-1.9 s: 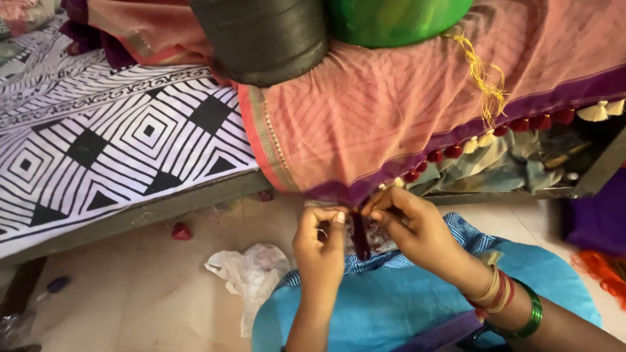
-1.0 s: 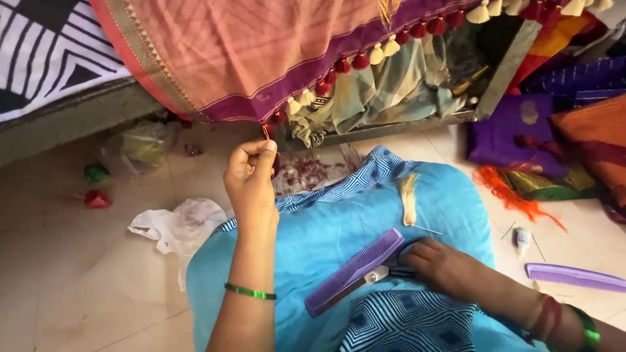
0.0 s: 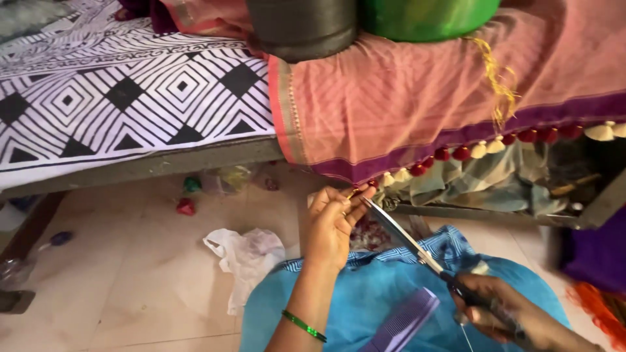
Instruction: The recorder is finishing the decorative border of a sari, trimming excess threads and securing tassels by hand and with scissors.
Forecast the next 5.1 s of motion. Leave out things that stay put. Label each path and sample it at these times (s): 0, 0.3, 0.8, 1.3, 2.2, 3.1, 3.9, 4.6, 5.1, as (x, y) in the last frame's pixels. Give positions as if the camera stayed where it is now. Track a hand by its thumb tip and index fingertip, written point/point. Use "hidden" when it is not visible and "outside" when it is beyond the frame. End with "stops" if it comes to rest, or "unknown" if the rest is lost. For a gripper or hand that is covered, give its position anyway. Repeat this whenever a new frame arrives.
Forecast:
black-handled scissors: (426, 258) (422, 245) (451, 226) (432, 201) (455, 227) hidden hidden hidden hidden
maroon thread bundle: (358, 198) (354, 198) (351, 201) (351, 205) (351, 218) (373, 221) (421, 213) (386, 215) (362, 218)
left hand: (344, 200)/(342, 200) (346, 198)/(344, 200) (350, 182)/(355, 182) (351, 195)/(358, 191) (346, 198)/(354, 197) (365, 203)/(376, 207) (397, 215)/(392, 200) (359, 177)/(373, 176) (351, 193)/(350, 191)
right hand: (467, 314)/(466, 305) (447, 298)/(456, 290) (478, 280)/(481, 239) (461, 251)/(467, 209) (484, 268)/(488, 245) (420, 250)/(410, 237) (451, 199)/(438, 197) (410, 211)/(411, 205) (373, 204)/(369, 203)

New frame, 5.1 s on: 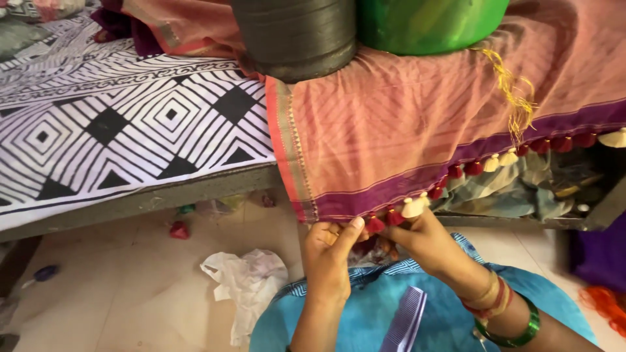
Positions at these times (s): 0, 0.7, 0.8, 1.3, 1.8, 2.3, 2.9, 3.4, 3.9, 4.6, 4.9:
maroon thread bundle: (370, 244) (374, 243) (369, 249) (368, 240) (367, 230) (367, 233) (397, 222) (367, 232) (371, 230) (375, 235) (373, 238)
left hand: (357, 221)/(356, 219) (360, 218)/(371, 225) (358, 213)/(370, 230) (364, 215)/(376, 224) (360, 206)/(376, 221) (358, 205)/(372, 213) (370, 222)/(372, 217) (362, 225)/(373, 225) (353, 220)/(362, 221) (360, 222)/(349, 210) (363, 212)/(363, 217)
right hand: (381, 228)/(376, 228) (381, 226)/(375, 224) (377, 227)/(372, 225) (385, 213)/(384, 200) (382, 209)/(388, 205) (400, 180)/(406, 179) (478, 195)/(478, 189) (391, 258)/(381, 246) (374, 220)/(366, 229) (373, 215)/(366, 226) (386, 244)/(380, 254)

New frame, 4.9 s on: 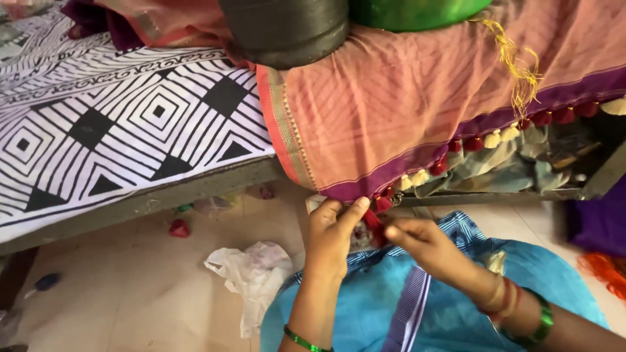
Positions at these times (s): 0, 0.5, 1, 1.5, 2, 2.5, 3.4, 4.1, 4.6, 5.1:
purple comb: (409, 311) (409, 320) (430, 240) (431, 248) (468, 276) stops
maroon thread bundle: (375, 225) (357, 217) (359, 227) (358, 229) (361, 233) (372, 236) (370, 208) stops
gold thread strand: hidden hidden hidden hidden hidden hidden outside (497, 104) (504, 89) (513, 72)
left hand: (363, 200)/(363, 204) (357, 196)/(368, 204) (356, 203)/(367, 211) (353, 202)/(365, 210) (359, 227)/(373, 227) (364, 216)/(368, 211) (369, 196)/(375, 195) stops
right hand: (388, 229)/(382, 240) (420, 333)/(398, 329) (441, 240)/(402, 232) (437, 254)/(408, 250) (389, 247)/(379, 225) (379, 215)/(368, 224) outside (492, 122)/(513, 117) (481, 142)/(498, 139) (502, 83)/(516, 88)

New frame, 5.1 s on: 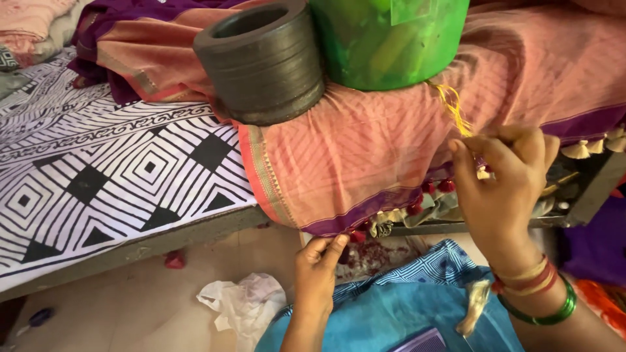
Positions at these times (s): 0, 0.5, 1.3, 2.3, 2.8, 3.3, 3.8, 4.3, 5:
maroon thread bundle: (344, 252) (356, 254) hidden (334, 267) (320, 262) (315, 268) (321, 270) (318, 272) (313, 276)
gold thread strand: (460, 137) (361, 264) hidden hidden hidden hidden (332, 262) hidden hidden
left hand: (344, 238)/(349, 236) (349, 241)/(355, 244) (342, 247)/(347, 245) (339, 256)/(341, 263) (324, 256)/(328, 249) (326, 259)/(326, 258) (325, 263)/(325, 259) (319, 271)/(315, 268) (323, 268)/(321, 263)
right hand: (452, 146)/(464, 151) (369, 289)/(358, 280) (356, 282)/(338, 261) (357, 262)/(345, 255) (310, 258)/(305, 252) (314, 253)/(306, 246) (361, 277)/(345, 272) (318, 259)/(311, 254) (349, 282)/(326, 278)

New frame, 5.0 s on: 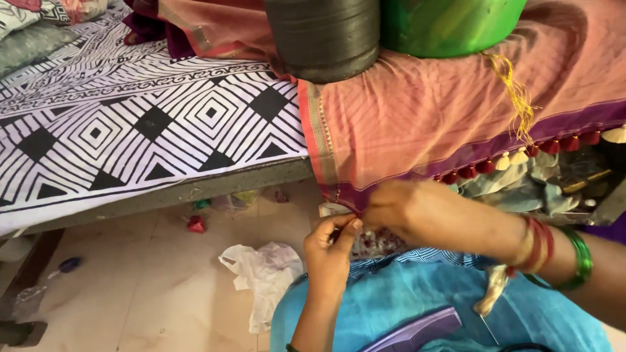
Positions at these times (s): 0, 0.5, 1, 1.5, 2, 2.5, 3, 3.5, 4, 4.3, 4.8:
maroon thread bundle: (344, 229) (343, 225) (356, 229) (361, 228) (360, 220) (361, 227) (358, 229) (355, 228) (355, 219) (355, 221) hidden
gold thread strand: hidden hidden (363, 218) (343, 204) (342, 202) (346, 208) (354, 210) (350, 209) (354, 215) (359, 216) hidden
left hand: (356, 223)/(354, 218) (357, 218)/(353, 216) (366, 225)/(358, 225) (354, 216)/(348, 220) (342, 212)/(348, 212) (331, 206)/(335, 204) (348, 215)/(347, 207) (343, 213)/(340, 211) (353, 228)/(352, 229) (359, 237)/(357, 236) (364, 230)/(362, 224)
right hand: (388, 228)/(367, 222) (357, 210)/(349, 200) (370, 213)/(367, 218) (366, 215)/(365, 220) (365, 214)/(365, 216) (363, 216)/(364, 218) (362, 216)/(363, 218) (361, 215)/(364, 212) (369, 213)/(371, 207) (382, 219)/(375, 210) (383, 230)/(373, 220)

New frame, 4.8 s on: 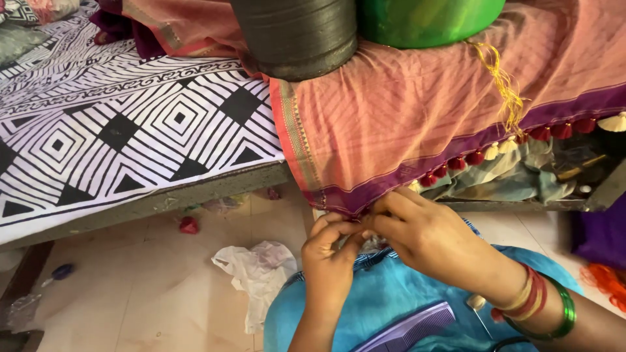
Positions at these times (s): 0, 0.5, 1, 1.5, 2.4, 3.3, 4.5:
maroon thread bundle: hidden hidden hidden hidden (358, 226) hidden (361, 239)
left hand: (364, 233)/(362, 227) (352, 225)/(350, 224) (359, 226)/(358, 224) (373, 233)/(367, 231) (347, 216)/(344, 219) (362, 218)/(361, 217) (360, 219)/(356, 218)
right hand: (384, 235)/(373, 225) (371, 232)/(352, 218) (373, 224)/(369, 215) (375, 215)/(378, 209) (381, 215)/(368, 210) (377, 213)/(368, 202) (375, 216)/(372, 211)

